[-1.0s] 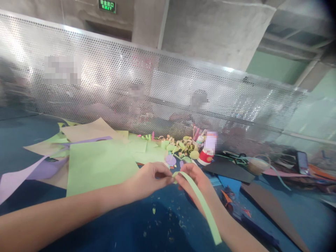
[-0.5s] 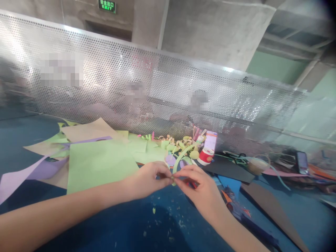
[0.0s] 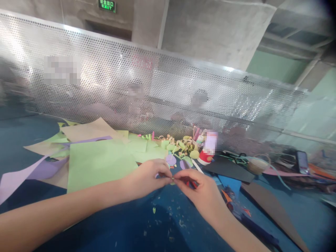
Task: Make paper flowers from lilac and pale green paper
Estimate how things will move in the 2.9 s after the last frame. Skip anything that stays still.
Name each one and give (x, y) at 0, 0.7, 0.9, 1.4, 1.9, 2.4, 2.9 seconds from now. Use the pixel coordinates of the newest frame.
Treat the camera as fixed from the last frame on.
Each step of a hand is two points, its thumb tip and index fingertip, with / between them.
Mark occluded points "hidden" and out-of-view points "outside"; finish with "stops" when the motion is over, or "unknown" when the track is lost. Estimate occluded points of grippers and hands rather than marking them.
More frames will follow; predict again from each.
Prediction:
pale green paper strip: (193, 162) (169, 189) (169, 191) (177, 210) (183, 175) (177, 161) (172, 173)
left hand: (172, 180)/(174, 183) (175, 179)/(175, 174) (175, 177)/(176, 176) (175, 174)/(173, 175) (177, 179)/(176, 175) (177, 181)/(176, 177) (173, 181)/(175, 182)
right hand: (178, 180)/(174, 179) (179, 178)/(179, 171) (180, 175)/(181, 172) (178, 180)/(176, 179) (179, 177)/(182, 173) (178, 175)/(179, 177) (179, 179)/(176, 176)

